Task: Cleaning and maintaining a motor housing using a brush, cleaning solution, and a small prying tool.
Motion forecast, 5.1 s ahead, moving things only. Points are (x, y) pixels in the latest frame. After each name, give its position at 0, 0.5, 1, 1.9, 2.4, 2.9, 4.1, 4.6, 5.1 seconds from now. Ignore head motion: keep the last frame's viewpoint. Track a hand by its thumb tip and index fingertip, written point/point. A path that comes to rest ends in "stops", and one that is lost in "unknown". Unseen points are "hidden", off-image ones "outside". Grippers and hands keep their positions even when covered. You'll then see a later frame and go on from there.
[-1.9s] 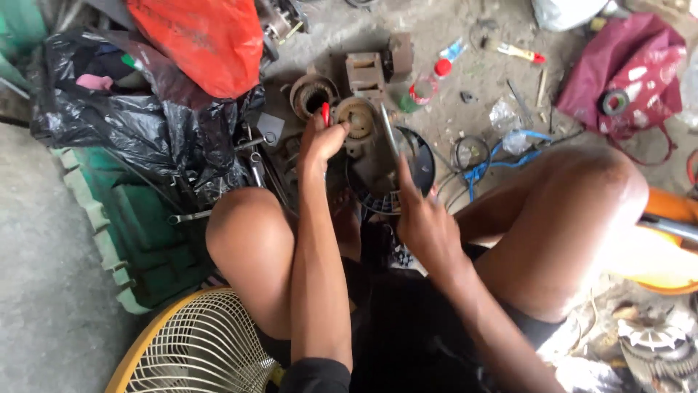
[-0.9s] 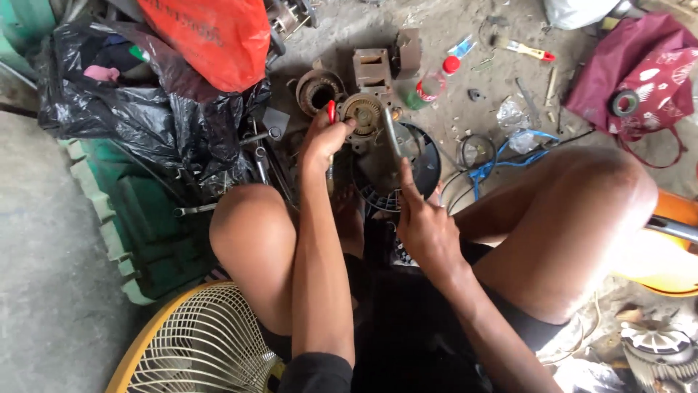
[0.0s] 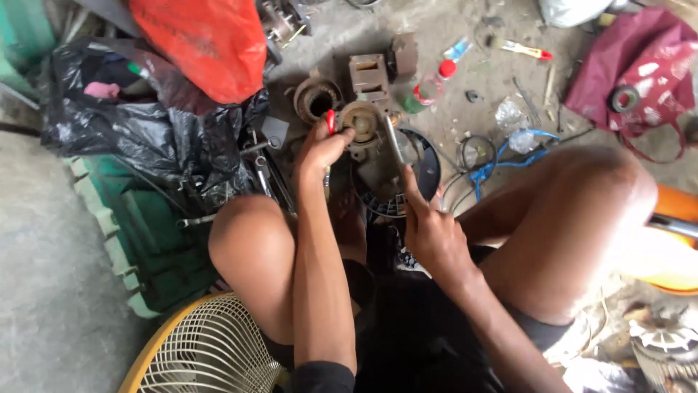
wire brush with yellow handle: (400, 162) (392, 160) (391, 161) (379, 153) (369, 152) (384, 164) (450, 134) (434, 135) (431, 136)
paintbrush with red-tipped handle: (329, 131) (327, 137) (326, 132) (319, 130) (318, 123) (321, 126) (365, 102) (375, 87) (380, 99)
metal motor housing with brass impeller and rotor: (371, 151) (367, 148) (368, 150) (356, 146) (355, 139) (360, 149) (372, 148) stops
left hand: (349, 126)/(335, 120) (349, 131)/(338, 131) (349, 128)/(333, 119) (338, 128)/(322, 115) (338, 126)/(327, 124) (340, 129)/(329, 128) (364, 100)/(378, 100) (373, 81)/(384, 82) (379, 91)/(386, 93)
right hand: (407, 200)/(403, 157) (399, 203)/(395, 162) (400, 201)/(393, 161) (398, 201)/(388, 155) (389, 199)/(379, 156) (404, 212)/(389, 162) (438, 171)/(453, 133) (430, 172)/(439, 133) (427, 168)/(436, 124)

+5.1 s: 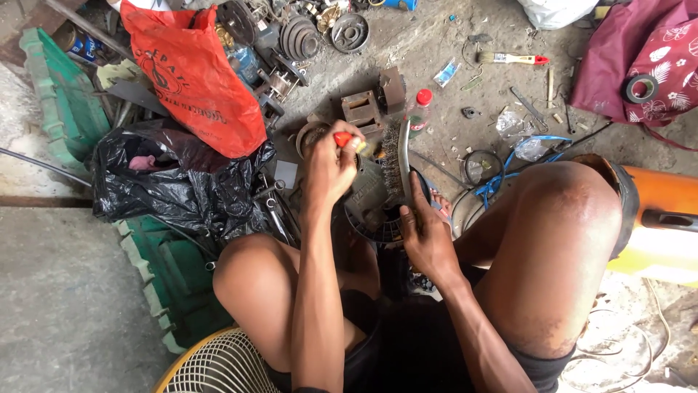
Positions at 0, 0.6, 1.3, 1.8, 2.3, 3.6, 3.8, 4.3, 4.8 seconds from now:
wire brush with yellow handle: (405, 172) (405, 176) (403, 175) (399, 179) (400, 178) (417, 164) (435, 175) (431, 167) (425, 185)
paintbrush with red-tipped handle: (354, 144) (345, 155) (332, 164) (330, 144) (304, 143) (328, 172) (326, 161) stops
left hand: (353, 137)/(359, 138) (342, 148)/(352, 150) (331, 156)/(339, 159) (328, 138)/(337, 140) (308, 146)/(312, 139) (351, 167)/(339, 154) (354, 160)/(332, 141) (342, 150)/(332, 159) (341, 156)/(337, 162)
right hand: (403, 204)/(409, 161) (404, 209)/(410, 167) (401, 211)/(407, 172) (396, 214)/(400, 174) (398, 213)/(402, 175) (404, 206)/(414, 168) (428, 193)/(459, 164) (423, 204)/(443, 173) (397, 233)/(416, 212)

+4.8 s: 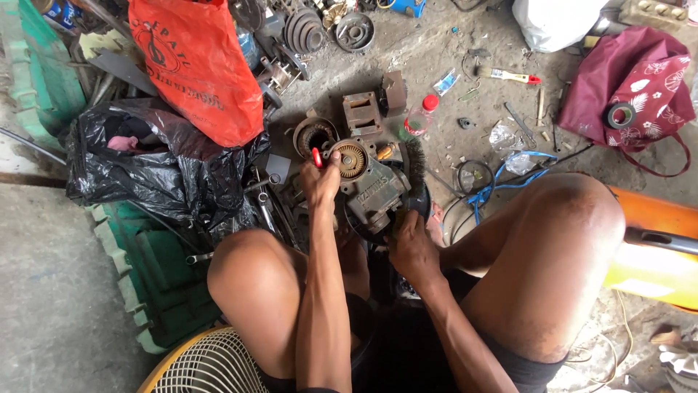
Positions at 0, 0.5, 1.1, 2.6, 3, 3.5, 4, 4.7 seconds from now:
paintbrush with red-tipped handle: (317, 160) (316, 168) (318, 193) (311, 165) (311, 177) (319, 177) (305, 168) hidden
metal motor housing with brass impeller and rotor: (368, 181) (366, 185) (363, 190) (365, 182) (358, 193) (363, 196) (351, 184) (362, 181)
left hand: (335, 156)/(331, 162) (337, 156)/(333, 164) (322, 158)/(328, 175) (325, 153)/(327, 164) (317, 153)/(327, 183) (316, 159)/(329, 170) (320, 147)/(317, 162) (336, 137)/(321, 156)
right hand: (387, 237)/(406, 217) (398, 231)/(410, 223) (343, 166)/(361, 151) (358, 132)/(380, 133) (370, 239)/(372, 241) (270, 141)/(266, 132) (342, 211)/(341, 179) (407, 216)/(437, 199)

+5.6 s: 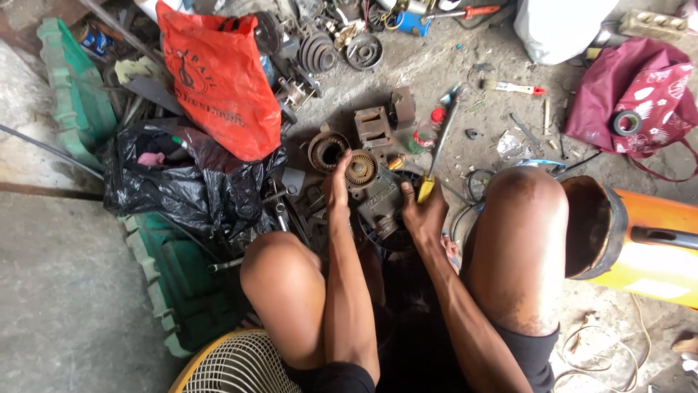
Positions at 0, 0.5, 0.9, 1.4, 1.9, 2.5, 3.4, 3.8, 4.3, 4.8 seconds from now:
wire brush with yellow handle: (436, 158) (429, 161) (430, 161) (429, 158) (414, 153) (454, 155) (472, 154) (484, 153) (465, 155) (437, 157)
paintbrush with red-tipped handle: hidden hidden (317, 156) (326, 184) (341, 187) (364, 190) (320, 217) (364, 220) (370, 215) (365, 177)
metal motor housing with brass impeller and rotor: (372, 193) (365, 191) (362, 183) (369, 181) (371, 181) (392, 196) (389, 189) (395, 185) (394, 181) (391, 186)
left hand: (351, 147)/(350, 156) (346, 153)/(351, 150) (345, 136)/(324, 142) (374, 167)/(334, 157) (378, 177)/(335, 175) (386, 174)/(375, 189) (304, 151)/(293, 168) (354, 155)/(346, 170) (375, 157)/(368, 171) (401, 169)/(382, 170)
right hand: (403, 181)/(415, 187) (385, 188)/(406, 191) (391, 183)/(404, 190) (400, 179)/(408, 188) (387, 185)/(396, 192) (421, 181)/(427, 190) (416, 183)/(440, 182) (429, 179)/(447, 183) (430, 177)/(435, 185) (414, 188)/(421, 190)

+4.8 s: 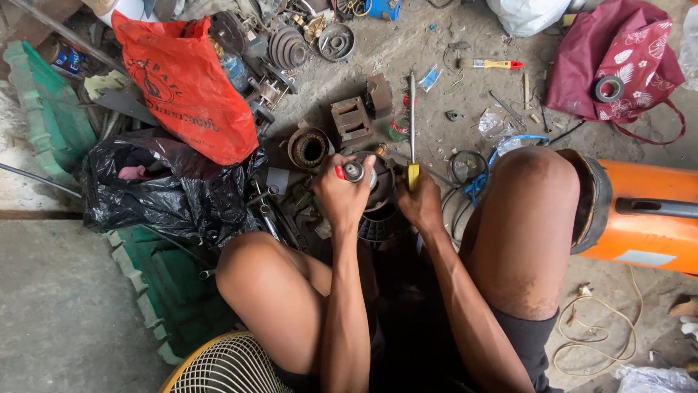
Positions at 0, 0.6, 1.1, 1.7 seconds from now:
wire brush with yellow handle: (412, 147) (412, 186) (386, 181) (398, 176)
left hand: (375, 162)/(356, 166) (372, 172)/(367, 164) (370, 162)/(370, 174) (371, 162)/(367, 170)
right hand: (394, 181)/(402, 182) (418, 221)/(427, 186) (399, 224)/(393, 195) (424, 201)/(402, 179)

